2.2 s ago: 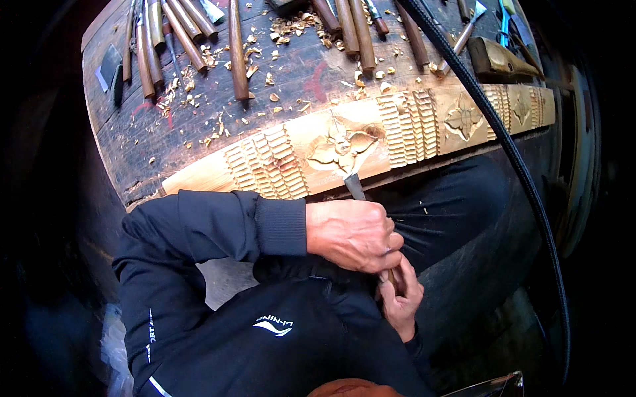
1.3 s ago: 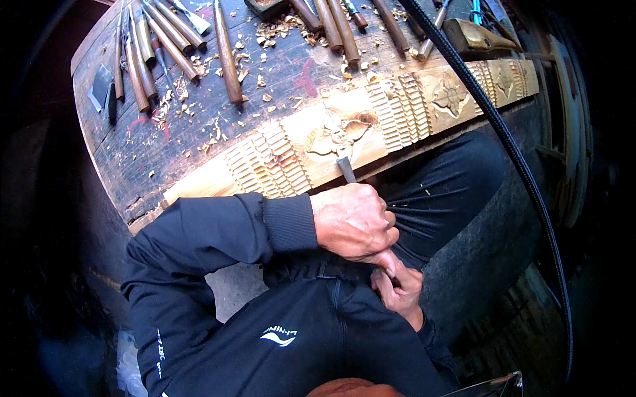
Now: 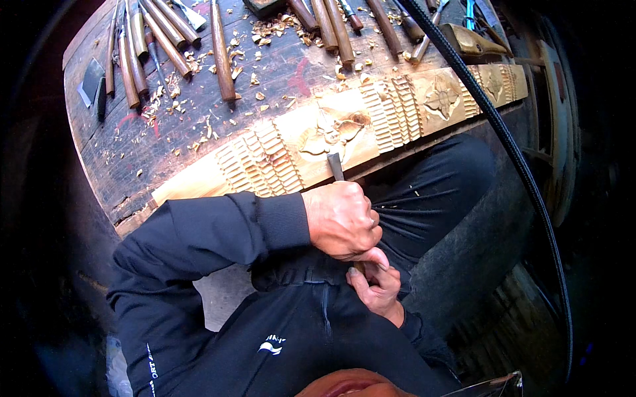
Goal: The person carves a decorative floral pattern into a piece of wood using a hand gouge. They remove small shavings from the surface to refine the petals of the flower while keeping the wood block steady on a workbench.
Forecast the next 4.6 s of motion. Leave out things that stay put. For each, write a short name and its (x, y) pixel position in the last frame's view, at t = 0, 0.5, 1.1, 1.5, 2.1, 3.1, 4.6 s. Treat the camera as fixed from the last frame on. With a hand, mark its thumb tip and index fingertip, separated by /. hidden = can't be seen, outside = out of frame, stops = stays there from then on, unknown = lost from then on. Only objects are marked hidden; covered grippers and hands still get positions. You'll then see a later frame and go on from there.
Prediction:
wood-handled carving gouge: (337, 169) (334, 169) (328, 169) (330, 172) (331, 169) (344, 183) (339, 177)
left hand: (375, 263)/(351, 231) (375, 260)/(349, 231) (371, 257)/(348, 232) (372, 261)/(349, 236) (380, 260)/(351, 231) (377, 265)/(371, 242) (367, 260)/(368, 235)
right hand: (355, 269)/(353, 264) (343, 271)/(348, 259) (336, 272)/(343, 257) (340, 276)/(347, 260) (347, 272)/(350, 252) (373, 264)/(378, 251) (374, 263)/(379, 245)

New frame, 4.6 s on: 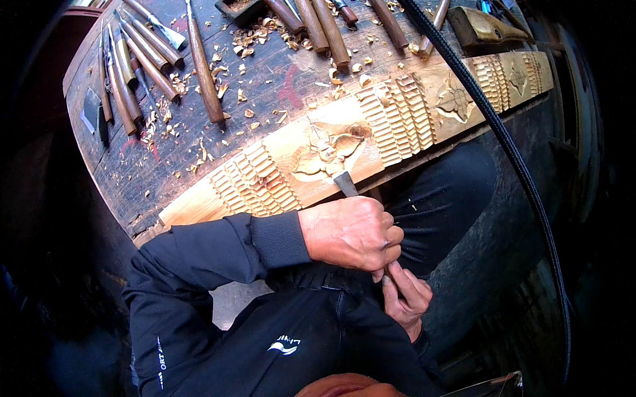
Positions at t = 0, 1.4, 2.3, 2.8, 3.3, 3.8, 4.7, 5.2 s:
left hand: (374, 274)/(375, 248) (382, 266)/(379, 243) (390, 262)/(383, 240) (388, 261)/(389, 245) (389, 264)/(391, 249) (390, 258)/(389, 243) (389, 249)/(387, 236) (391, 246)/(388, 233)
right hand: (384, 273)/(388, 257) (397, 270)/(394, 253) (402, 268)/(403, 247) (400, 272)/(401, 254) (400, 276)/(402, 256) (401, 269)/(402, 251) (401, 261)/(401, 243) (404, 258)/(404, 239)

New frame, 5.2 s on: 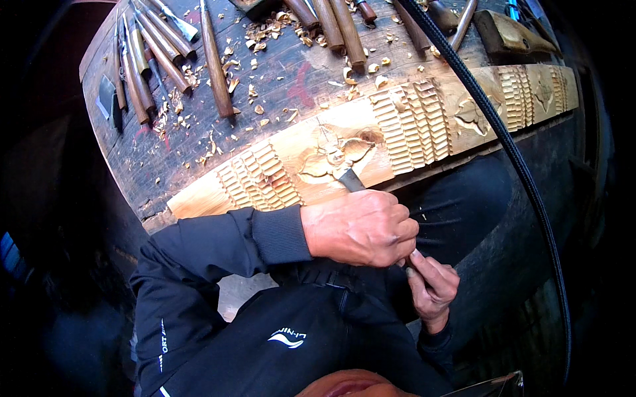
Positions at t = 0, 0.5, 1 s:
left hand: (395, 254)/(393, 241) (396, 256)/(395, 240) (400, 281)/(396, 250)
right hand: (408, 267)/(409, 248) (412, 265)/(412, 246) (414, 283)/(417, 259)

